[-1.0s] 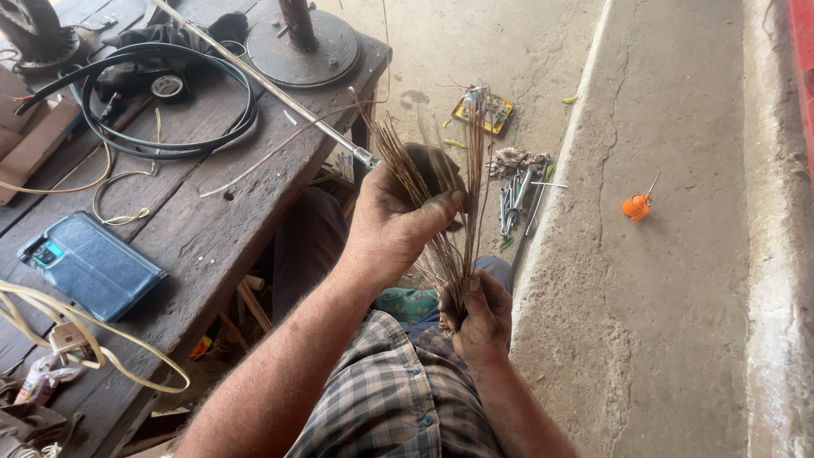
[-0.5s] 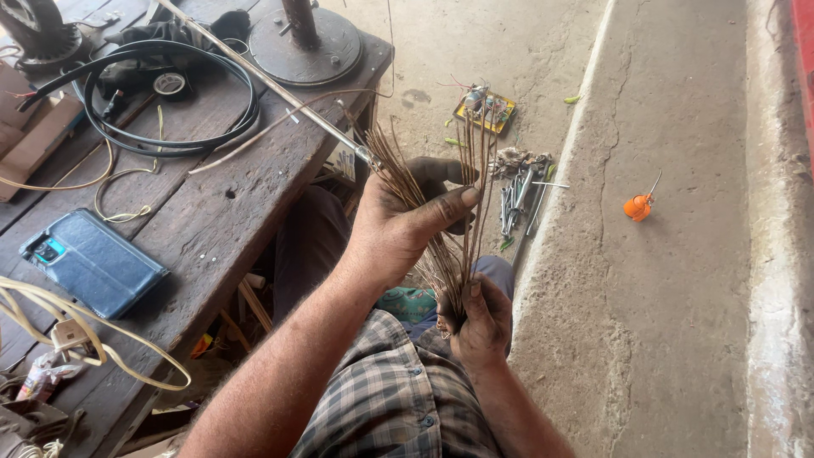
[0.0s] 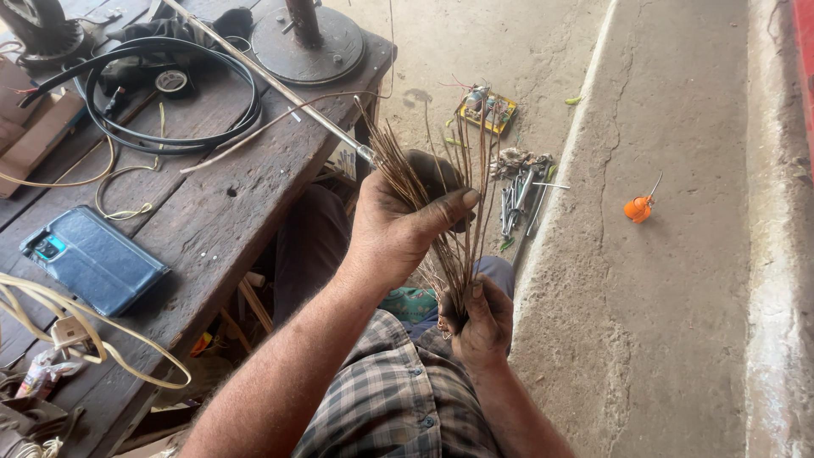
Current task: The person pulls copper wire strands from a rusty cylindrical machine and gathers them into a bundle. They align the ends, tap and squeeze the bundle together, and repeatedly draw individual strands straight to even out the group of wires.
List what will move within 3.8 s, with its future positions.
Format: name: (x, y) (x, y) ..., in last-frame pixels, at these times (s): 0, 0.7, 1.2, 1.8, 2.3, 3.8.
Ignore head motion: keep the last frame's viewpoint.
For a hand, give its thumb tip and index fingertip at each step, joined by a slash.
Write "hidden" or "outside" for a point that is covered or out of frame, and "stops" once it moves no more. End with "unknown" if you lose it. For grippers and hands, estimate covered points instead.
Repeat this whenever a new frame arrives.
left hand: (470, 198)/(456, 189) (465, 199)/(437, 179) (469, 198)/(432, 195) (468, 202)/(433, 115) (465, 204)/(432, 117) (480, 198)/(463, 194)

